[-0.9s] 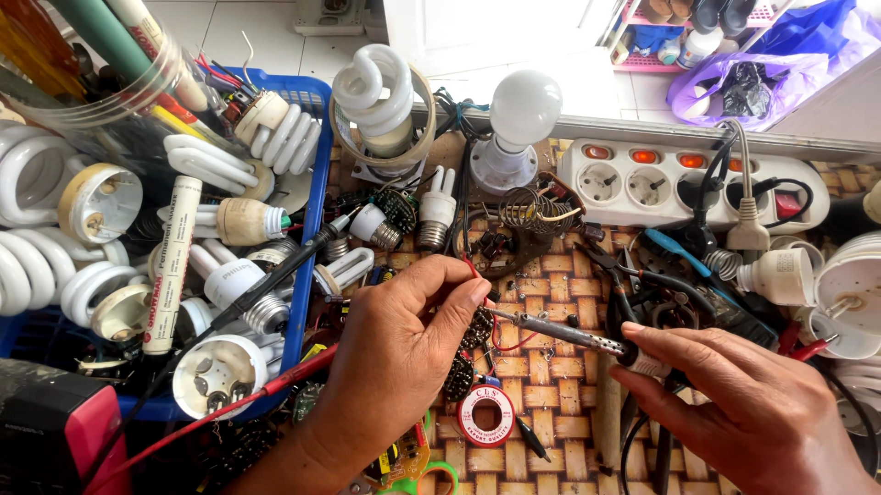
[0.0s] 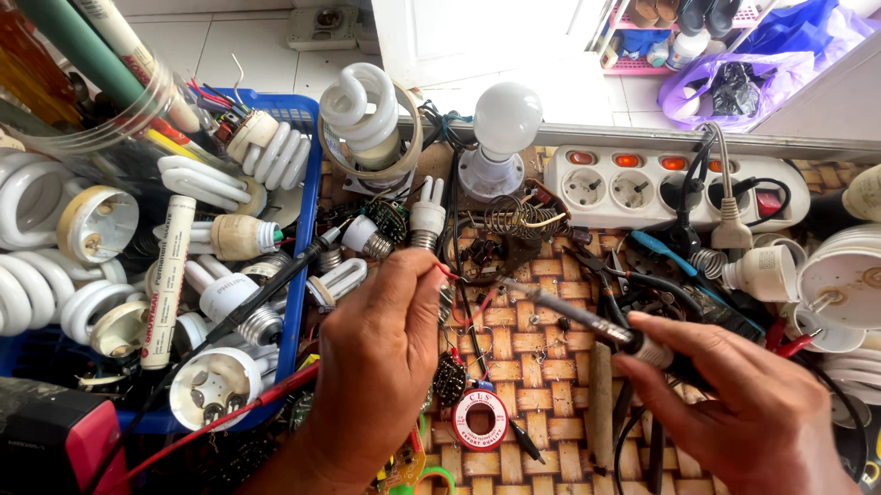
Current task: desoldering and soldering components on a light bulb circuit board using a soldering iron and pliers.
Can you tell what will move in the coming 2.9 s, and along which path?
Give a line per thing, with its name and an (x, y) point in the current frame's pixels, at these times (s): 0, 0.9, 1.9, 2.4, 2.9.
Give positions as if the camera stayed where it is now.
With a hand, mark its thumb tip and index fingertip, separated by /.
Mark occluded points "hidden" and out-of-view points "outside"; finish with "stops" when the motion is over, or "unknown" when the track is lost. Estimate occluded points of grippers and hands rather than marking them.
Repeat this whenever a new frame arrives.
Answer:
soldering iron: (633, 342) (556, 338) (572, 371) stops
thin red wire: (449, 272) (439, 269) (470, 294) (470, 300) (486, 328)
left hand: (438, 277)/(438, 267) (421, 281)/(409, 296) (474, 300)/(476, 301) (501, 333)/(483, 321) (529, 362)/(508, 359)
right hand: (625, 361)/(636, 321) (528, 349)/(542, 307) (590, 352)/(623, 355) (613, 366)/(614, 326) (597, 338)/(602, 315)

